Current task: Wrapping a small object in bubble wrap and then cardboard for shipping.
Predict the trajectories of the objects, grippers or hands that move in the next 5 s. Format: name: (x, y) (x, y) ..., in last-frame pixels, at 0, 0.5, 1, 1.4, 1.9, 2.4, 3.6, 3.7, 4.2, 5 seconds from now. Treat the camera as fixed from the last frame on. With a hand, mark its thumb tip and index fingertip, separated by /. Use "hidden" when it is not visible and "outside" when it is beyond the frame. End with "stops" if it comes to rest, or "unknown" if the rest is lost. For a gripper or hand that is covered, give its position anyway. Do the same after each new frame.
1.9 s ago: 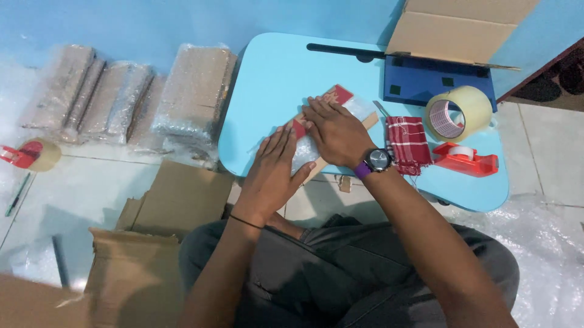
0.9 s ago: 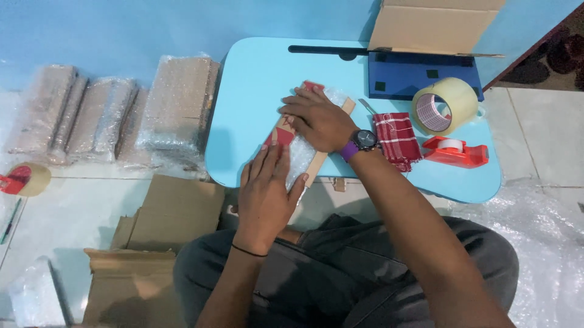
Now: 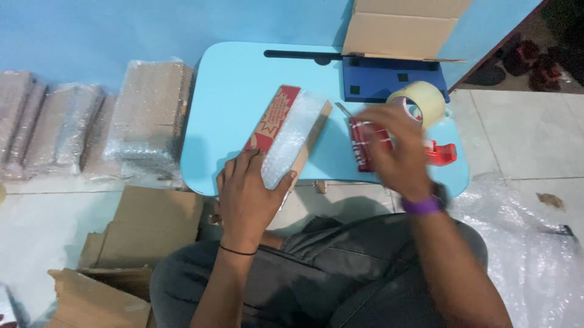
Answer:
small red tape dispenser: (434, 153) (429, 151) (338, 125) (299, 118) (296, 123) stops
left hand: (292, 173)/(262, 154) (291, 171)/(263, 150) (290, 168)/(262, 148) (288, 168)/(260, 148) (278, 143)/(263, 95) (291, 132)/(296, 108) (289, 132)/(292, 108) (288, 133)/(292, 109) (292, 132)/(295, 107) (287, 133)/(291, 111)
right hand: (368, 129)/(356, 117) (442, 171)/(447, 133) (340, 143)/(349, 117) (307, 135)/(310, 112) (303, 136)/(306, 114) (304, 138)/(306, 113) (333, 118)/(334, 130) (335, 121)/(337, 130) (329, 133)/(330, 139) (278, 156)/(277, 161)

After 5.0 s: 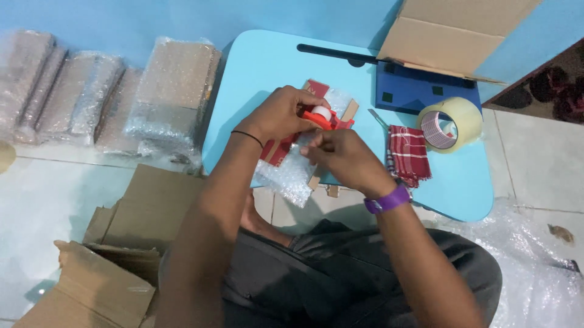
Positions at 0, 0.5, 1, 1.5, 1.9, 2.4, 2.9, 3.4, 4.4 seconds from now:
right hand: (309, 154)/(306, 158) (291, 159)/(293, 159) (294, 161)/(280, 151) (326, 140)/(311, 124) (352, 111)/(349, 119) (338, 115)/(341, 123) (361, 127)/(363, 137) (352, 139)/(356, 140) (324, 95)/(342, 84)

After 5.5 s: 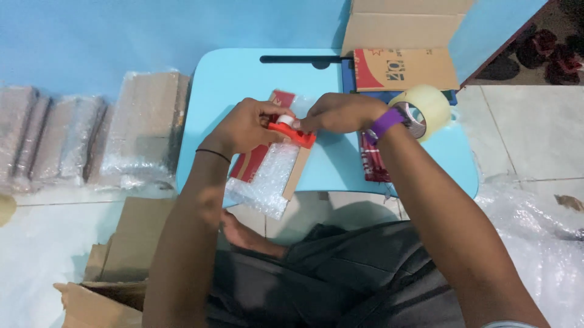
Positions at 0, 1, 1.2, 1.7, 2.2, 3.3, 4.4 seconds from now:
right hand: (302, 127)/(309, 131) (319, 137)/(325, 144) (319, 136)/(324, 143) (322, 139)/(323, 147) (336, 112)/(332, 123) (315, 111)/(331, 107) (323, 126)/(303, 111)

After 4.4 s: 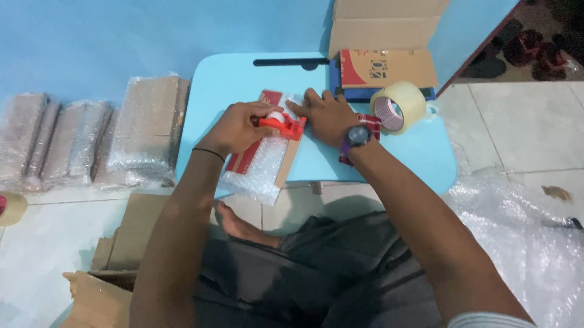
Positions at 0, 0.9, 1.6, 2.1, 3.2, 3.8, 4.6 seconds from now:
small red tape dispenser: (282, 125) (286, 122) (281, 130) (275, 140) (270, 142) (260, 133) (264, 135)
left hand: (277, 134)/(277, 111) (289, 136)/(276, 99) (279, 141)/(281, 114) (269, 149)/(273, 124) (267, 150)/(266, 123) (258, 141)/(254, 115) (262, 145)/(258, 119)
right hand: (312, 121)/(293, 108) (302, 132)/(300, 109) (296, 118)/(298, 127) (294, 122)/(299, 135) (308, 140)/(304, 144) (292, 161)/(289, 160) (291, 165)/(291, 158)

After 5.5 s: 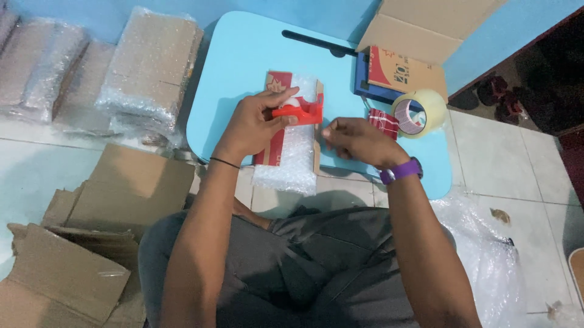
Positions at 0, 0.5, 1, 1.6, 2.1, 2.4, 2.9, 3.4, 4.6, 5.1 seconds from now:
bubble-wrapped package in red-printed cardboard: (290, 133) (290, 133) (290, 133) (286, 138) (286, 161) (280, 157) (293, 192) (303, 214) (265, 230) (253, 235)
small red tape dispenser: (298, 110) (300, 119) (301, 119) (347, 98) stops
left hand: (293, 120)/(297, 92) (300, 130)/(301, 101) (302, 129)/(301, 81) (275, 139)/(275, 117) (247, 165)/(256, 143) (271, 193)/(240, 166) (266, 213)/(274, 198) (262, 215)/(246, 186) (200, 223)/(232, 190) (206, 246)/(208, 236)
right hand: (325, 135)/(326, 143) (330, 93)/(321, 98) (317, 111)/(317, 112) (348, 113)/(366, 97) (376, 191)/(371, 182) (354, 206)/(333, 191) (354, 203)/(346, 187) (377, 201)/(369, 185) (331, 221)/(330, 219) (327, 223)/(326, 222)

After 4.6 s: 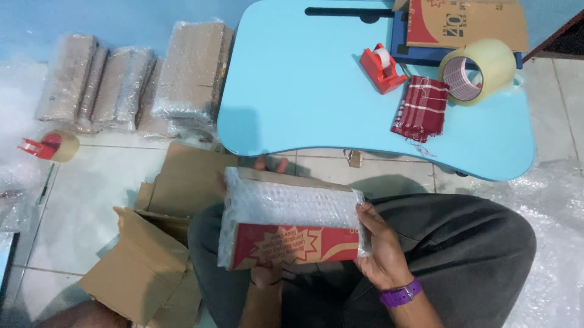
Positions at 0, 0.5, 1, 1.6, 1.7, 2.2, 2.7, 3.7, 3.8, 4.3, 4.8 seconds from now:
bubble-wrapped package in red-printed cardboard: (294, 220) (291, 224) (292, 198) (330, 224) (334, 250) (349, 268) (317, 63) (296, 114) (293, 114) (288, 112) (290, 118)
left hand: (228, 212)/(252, 182) (252, 232)/(251, 224) (270, 219)/(269, 207) (187, 239)/(257, 198) (182, 228)/(262, 199) (309, 225)/(335, 232) (302, 110)/(291, 82) (322, 146)/(321, 113) (320, 145)/(315, 110) (290, 120)/(275, 91) (290, 120)/(276, 94)
right hand: (362, 212)/(361, 210) (358, 214)/(357, 213) (374, 209)/(372, 207) (418, 213)/(400, 209) (423, 217)/(406, 215) (422, 171)/(395, 161) (437, 179)/(415, 167) (367, 128)/(365, 101) (346, 116)/(347, 87) (309, 122)/(318, 93) (310, 124)/(320, 93)

